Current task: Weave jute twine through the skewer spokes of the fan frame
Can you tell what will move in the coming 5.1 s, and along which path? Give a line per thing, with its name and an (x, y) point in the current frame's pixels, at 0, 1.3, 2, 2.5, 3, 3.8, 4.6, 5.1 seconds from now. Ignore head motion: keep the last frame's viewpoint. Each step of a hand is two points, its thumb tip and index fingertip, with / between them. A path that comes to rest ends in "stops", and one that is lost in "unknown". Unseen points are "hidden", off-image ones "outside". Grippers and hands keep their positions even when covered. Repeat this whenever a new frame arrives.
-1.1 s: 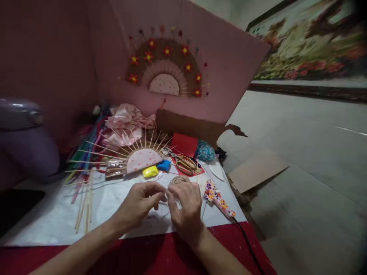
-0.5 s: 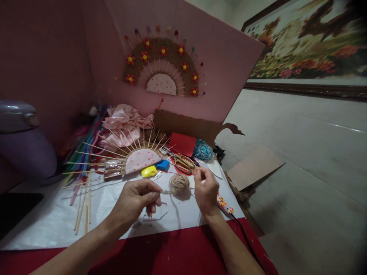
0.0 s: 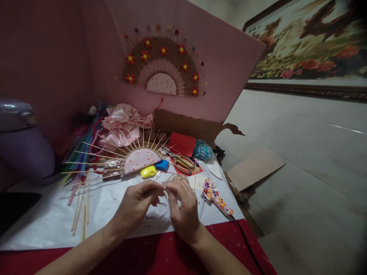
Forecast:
strand of jute twine: (165, 189) (166, 189) (164, 188) (159, 177) (153, 176) (150, 184) (154, 183) (159, 178)
left hand: (162, 191)/(165, 190) (166, 193)/(168, 199) (154, 176)/(153, 183) (151, 175)/(147, 186) (140, 166)/(137, 163) (124, 166)/(130, 163) (154, 178)/(147, 188) (146, 183)/(156, 171)
right hand: (171, 190)/(165, 189) (170, 189)/(165, 191) outside (164, 185)/(164, 167) (170, 185)/(167, 184) (173, 183)/(171, 179) (173, 181)/(172, 177) (170, 185)/(168, 186)

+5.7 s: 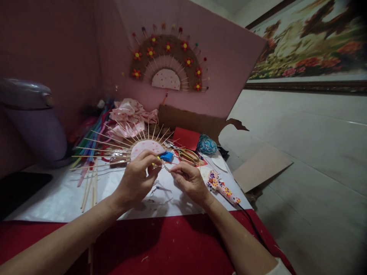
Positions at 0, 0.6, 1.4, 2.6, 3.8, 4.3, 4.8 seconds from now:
strand of jute twine: (165, 167) (168, 175) (169, 174) (169, 174) (169, 173) (172, 175) (168, 180)
left hand: (161, 167)/(166, 168) (170, 177)/(167, 180) (168, 174)/(167, 175) (172, 174)/(169, 178) (172, 175)/(168, 175) (175, 175)/(172, 178) (173, 170)/(168, 173)
right hand: (172, 173)/(169, 173) (172, 174)/(169, 178) (173, 175)/(172, 178) (176, 176)/(173, 177) (173, 175)/(169, 177) (175, 176)/(175, 181) (181, 168)/(179, 174)

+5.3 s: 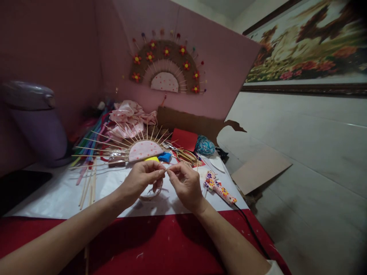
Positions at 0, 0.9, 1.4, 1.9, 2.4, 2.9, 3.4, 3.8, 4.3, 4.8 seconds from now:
strand of jute twine: (162, 180) (154, 184) (163, 174) (163, 176) (165, 175) (159, 180) (157, 181) (163, 184) (163, 189) (154, 195)

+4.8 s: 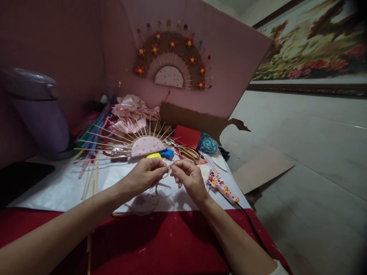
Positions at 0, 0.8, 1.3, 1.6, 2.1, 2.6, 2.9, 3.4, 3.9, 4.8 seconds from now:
strand of jute twine: (157, 191) (157, 191) (156, 193) (158, 194) (158, 192) (154, 189) (151, 198) (153, 195) (159, 187) (150, 191)
left hand: (171, 167)/(166, 175) (171, 170)/(168, 178) (171, 169)/(168, 177) (162, 171)/(165, 175) (166, 170)/(168, 174) (166, 164)/(167, 166) (169, 172)/(169, 175) (164, 169)/(166, 172) (166, 169)/(165, 174) (171, 172)/(169, 176)
right hand: (172, 168)/(171, 171) (170, 170)/(172, 176) (172, 169)/(172, 175) (169, 169)/(171, 177) (172, 169)/(172, 175) (174, 168)/(176, 176) (173, 170)/(174, 176) (169, 171)/(169, 177) (173, 175)/(171, 177) (173, 175)/(171, 179)

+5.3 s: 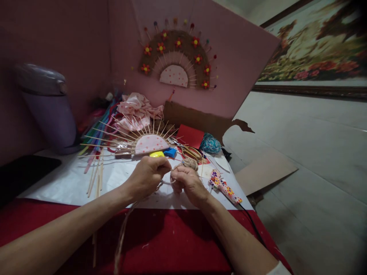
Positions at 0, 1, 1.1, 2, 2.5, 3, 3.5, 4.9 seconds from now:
strand of jute twine: (163, 183) (173, 186) (173, 179) (174, 172) (172, 174) (172, 172) (172, 174) (156, 183)
left hand: (167, 170)/(171, 175) (171, 160)/(166, 168) (173, 162)/(171, 173) (175, 171)/(173, 175) (175, 168)/(171, 177) (174, 167)/(168, 176) (173, 169)/(167, 177) (166, 167)/(163, 171)
right hand: (172, 173)/(174, 181) (177, 169)/(178, 174) (176, 169)/(177, 174) (182, 161)/(183, 166) (177, 166)/(176, 169) (177, 167)/(176, 172) (176, 169)/(176, 175) (170, 177)/(166, 185)

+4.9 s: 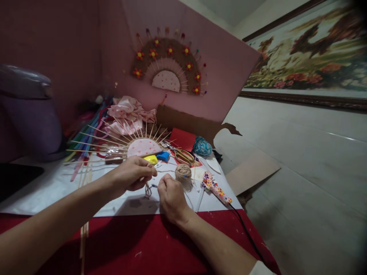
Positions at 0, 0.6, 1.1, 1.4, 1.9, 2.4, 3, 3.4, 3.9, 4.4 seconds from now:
strand of jute twine: (149, 187) (159, 179) (160, 178) (161, 178) (162, 182) (161, 179) (164, 171) (162, 177) (164, 178) (166, 170)
left hand: (159, 172)/(156, 175) (164, 173)/(160, 179) (163, 178)/(160, 183) (163, 178)/(159, 183) (165, 179)/(161, 183) (163, 175)/(161, 181) (164, 170)/(156, 176) (165, 174)/(162, 183) (167, 178)/(164, 186) (167, 171)/(164, 179)
right hand: (163, 181)/(160, 189) (166, 179)/(162, 177) (165, 180)/(160, 179) (166, 180)/(161, 181) (165, 178)/(162, 181) (166, 180)/(162, 181) (178, 173)/(175, 182) (169, 177)/(164, 177) (170, 176)/(167, 178) (188, 171)/(182, 180)

